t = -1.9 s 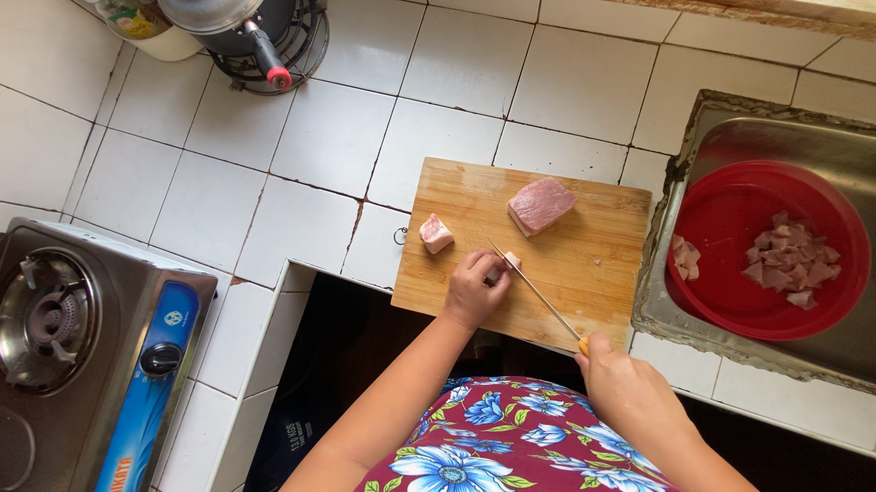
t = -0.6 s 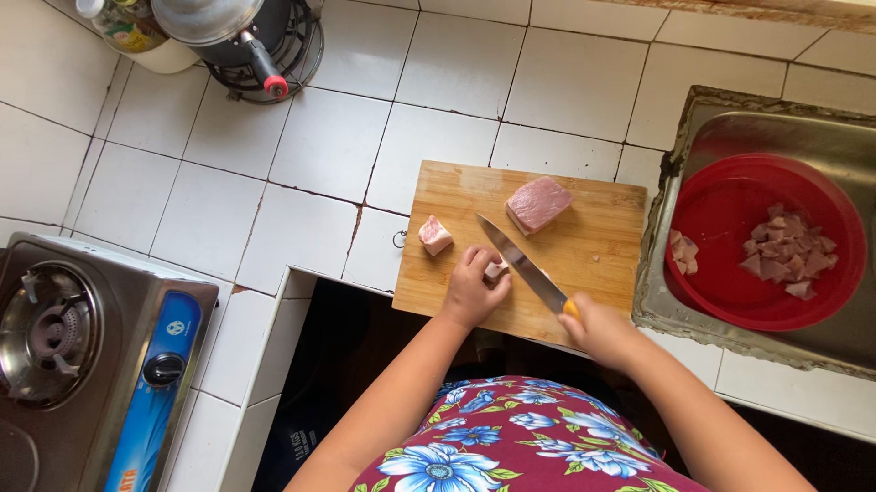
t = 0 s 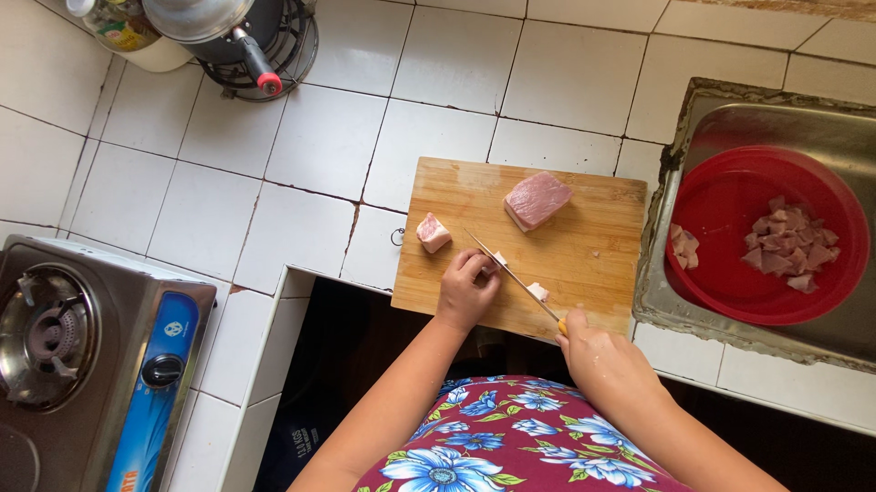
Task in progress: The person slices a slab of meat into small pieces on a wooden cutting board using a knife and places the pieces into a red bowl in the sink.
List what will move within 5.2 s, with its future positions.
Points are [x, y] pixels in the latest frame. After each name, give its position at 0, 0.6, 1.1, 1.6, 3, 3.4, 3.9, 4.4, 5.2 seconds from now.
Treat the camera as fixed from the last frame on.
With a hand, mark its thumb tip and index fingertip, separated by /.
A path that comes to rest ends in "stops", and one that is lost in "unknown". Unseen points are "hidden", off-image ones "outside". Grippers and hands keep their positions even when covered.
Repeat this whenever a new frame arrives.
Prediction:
kitchen knife with orange handle: [539, 302] [497, 269] [495, 264] [503, 268] [558, 282] [588, 294] [531, 303] [527, 307] [501, 290]
small strip of fatty meat: [494, 265] [488, 270] [485, 270] [485, 266] [474, 269] [445, 254] [479, 268] [482, 271] [487, 282]
left hand: [495, 273]/[491, 265] [491, 275]/[486, 268] [488, 271]/[481, 263] [491, 272]/[485, 258] [549, 298]/[543, 256] [514, 256]/[506, 230] [488, 276]/[471, 263] [483, 281]/[479, 273] [484, 287]/[480, 281]
right hand: [559, 339]/[578, 319] [521, 297]/[533, 293] [525, 288]/[530, 287] [526, 296]/[536, 289] [584, 325]/[596, 301] [616, 344]/[633, 325] [553, 334]/[564, 325] [546, 334]/[563, 332] [524, 321]/[534, 317]

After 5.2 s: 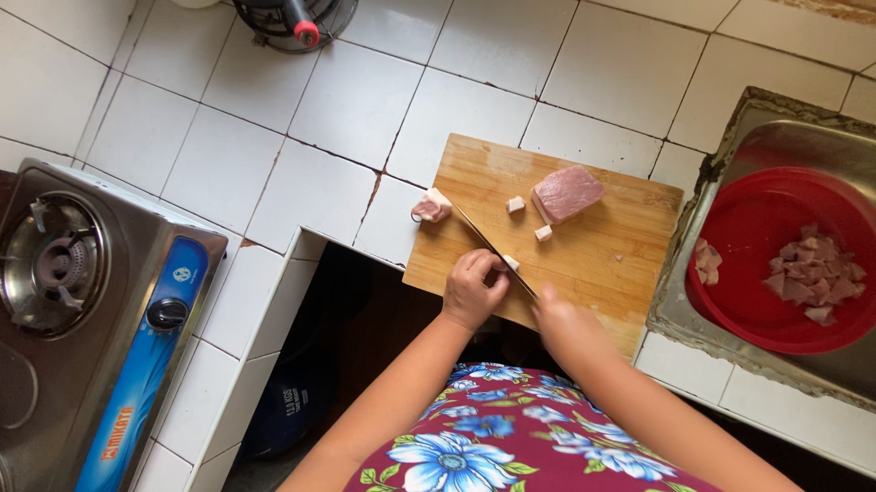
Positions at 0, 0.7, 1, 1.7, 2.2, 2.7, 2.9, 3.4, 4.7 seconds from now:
kitchen knife with orange handle: [517, 276] [565, 294] [573, 266] [609, 276] [662, 293] [749, 330] [787, 339] [875, 347] [595, 285]
small fatty chunk of meat: [433, 206] [433, 206] [433, 206] [433, 206] [433, 206] [433, 206] [433, 206] [433, 206] [541, 258]
small strip of fatty meat: [505, 267] [490, 250] [500, 235] hidden hidden hidden hidden hidden hidden
left hand: [502, 272]/[499, 265] [494, 254]/[484, 242] [506, 233]/[507, 196] [536, 261]/[546, 258] [510, 246]/[516, 237] [666, 257]/[685, 253] [737, 248]/[768, 265] [702, 224]/[719, 232] [546, 271]/[528, 225]
right hand: [538, 310]/[549, 307] [581, 323]/[591, 314] [578, 302]/[572, 296] [612, 315]/[615, 310] [678, 335]/[681, 337] [779, 366]/[754, 375] [818, 374]/[793, 385] outside/[852, 389] [615, 334]/[611, 321]

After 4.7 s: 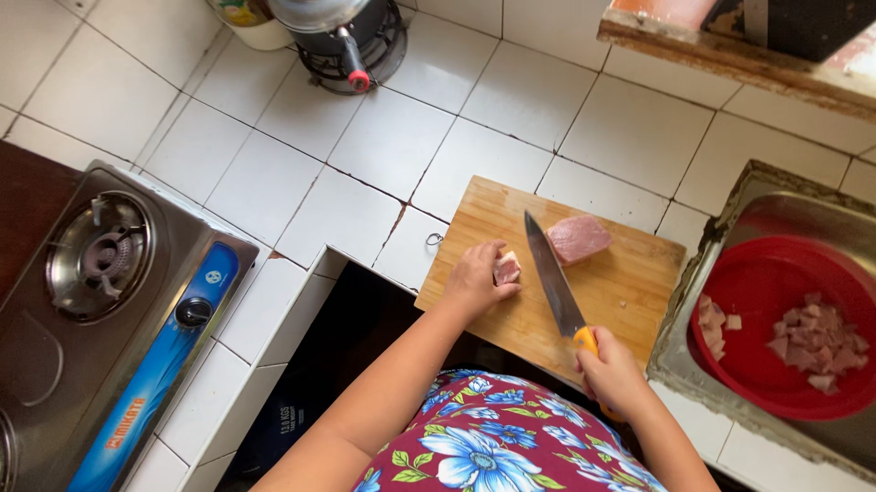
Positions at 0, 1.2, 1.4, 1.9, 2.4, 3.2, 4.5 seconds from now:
kitchen knife with orange handle: [564, 307] [522, 316] [509, 303] [521, 320] [495, 279] [490, 285] [517, 278]
small fatty chunk of meat: [506, 269] [471, 255] [471, 256] [470, 252] [469, 254] [469, 255] [465, 263]
left hand: [517, 288]/[502, 245] [475, 276]/[467, 257] [474, 276]/[465, 261] [474, 274]/[465, 260] [471, 274]/[464, 264] [473, 278]/[462, 254] [473, 271]/[458, 270]
right hand: [580, 354]/[578, 343] [539, 358]/[557, 360] [526, 339]/[542, 339] [538, 348]/[551, 343] [511, 311]/[524, 307] [508, 307]/[516, 316] [529, 309]/[544, 298]

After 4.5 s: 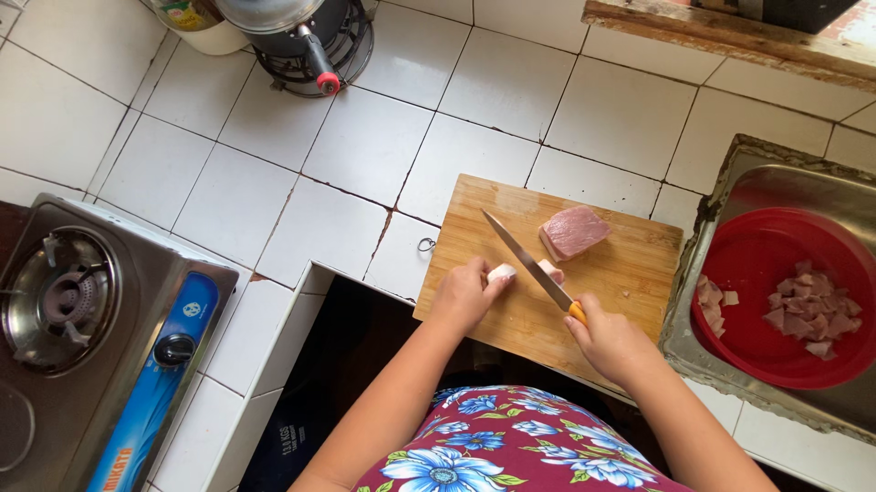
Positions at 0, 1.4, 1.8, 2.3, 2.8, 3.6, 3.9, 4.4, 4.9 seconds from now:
kitchen knife with orange handle: [552, 287] [539, 318] [497, 280] [515, 287] [541, 324] [529, 310] [543, 290] [521, 318] [541, 310]
thick slice of fatty meat: [552, 271] [543, 251] [543, 251] [543, 251] [543, 251] [543, 251] [543, 251] [538, 251] [532, 244]
left hand: [506, 282]/[487, 280] [499, 287]/[496, 283] [501, 291]/[497, 284] [503, 292]/[498, 278] [499, 290]/[495, 284] [494, 285]/[489, 279] [499, 289]/[495, 277] [534, 246]/[529, 227] [531, 250]/[530, 231]
right hand: [569, 319]/[580, 306] [553, 349]/[572, 349] [518, 313]/[531, 311] [531, 322]/[545, 316] [559, 358]/[575, 353] [556, 336]/[559, 350] [557, 322]/[573, 315] [543, 345]/[556, 336] [562, 336]/[573, 328]

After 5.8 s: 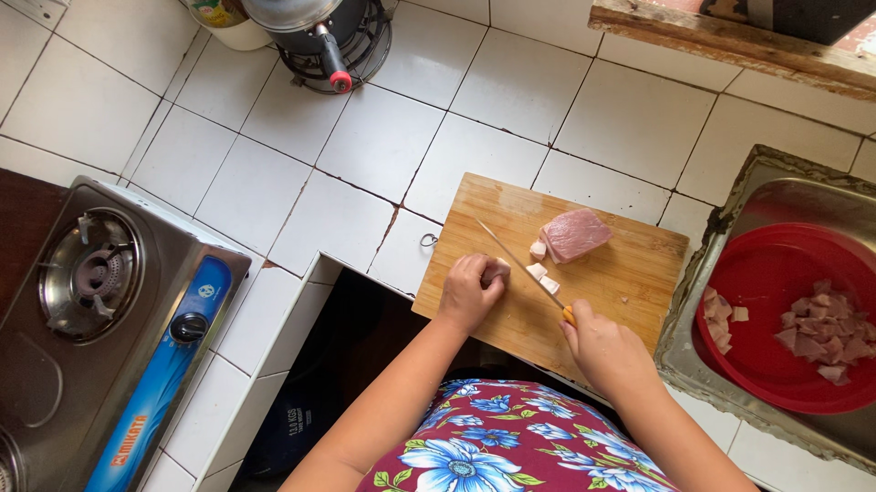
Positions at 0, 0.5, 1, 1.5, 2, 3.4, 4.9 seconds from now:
kitchen knife with orange handle: [546, 292] [540, 316] [522, 303] [540, 310] [541, 318] [517, 304] [637, 341]
thick slice of fatty meat: [497, 269] [497, 269] [492, 273] [483, 275] [490, 272] [489, 273] [517, 251]
left hand: [498, 277]/[492, 268] [497, 280]/[492, 276] [496, 281]/[488, 277] [495, 275]/[485, 270] [490, 277]/[488, 272] [493, 285]/[486, 282] [510, 266]/[484, 198]
right hand: [563, 325]/[580, 320] [556, 346]/[575, 345] [547, 329]/[554, 322] [559, 341]/[573, 334] [558, 352]/[578, 348] [539, 338]/[548, 332] [656, 377]/[655, 376]

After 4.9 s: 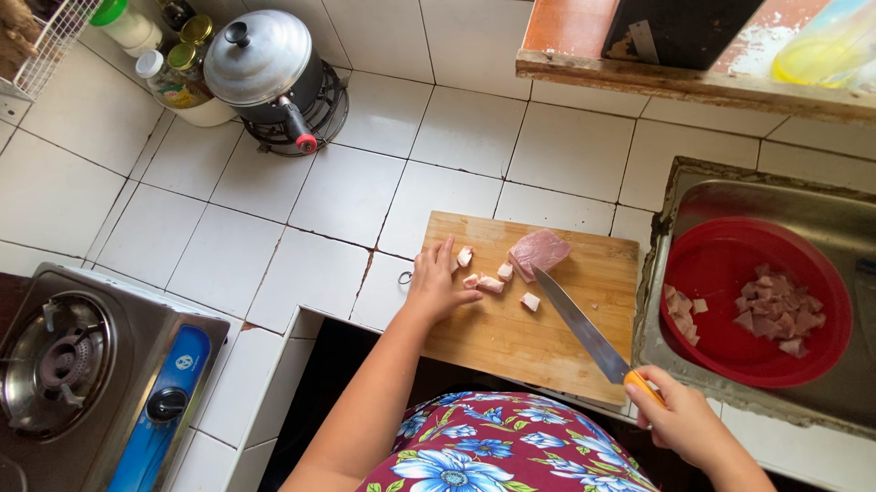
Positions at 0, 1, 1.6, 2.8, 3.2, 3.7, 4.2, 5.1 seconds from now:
kitchen knife with orange handle: [605, 354] [577, 350] [752, 351] [759, 368] [650, 345] [598, 313] [590, 319] [584, 314]
large pink slab of meat: [539, 253] [539, 253] [539, 253] [538, 251] [532, 250] [533, 276] [519, 266] [519, 291]
handful of diced meat cubes: [494, 280] [529, 305] [684, 294] [694, 306] stops
left hand: [480, 298]/[448, 238] [543, 325]/[541, 287] [706, 314]/[708, 275] [585, 258]/[577, 240] [549, 249]/[533, 248] [532, 286]/[542, 268] [516, 271]/[508, 243] [525, 315]/[510, 260]
right hand: [626, 386]/[626, 385] [598, 380]/[604, 381] [773, 389]/[778, 378] [777, 414]/[771, 395] [676, 389]/[670, 370] [608, 354]/[605, 341] [602, 361]/[597, 351] [600, 352]/[596, 340]

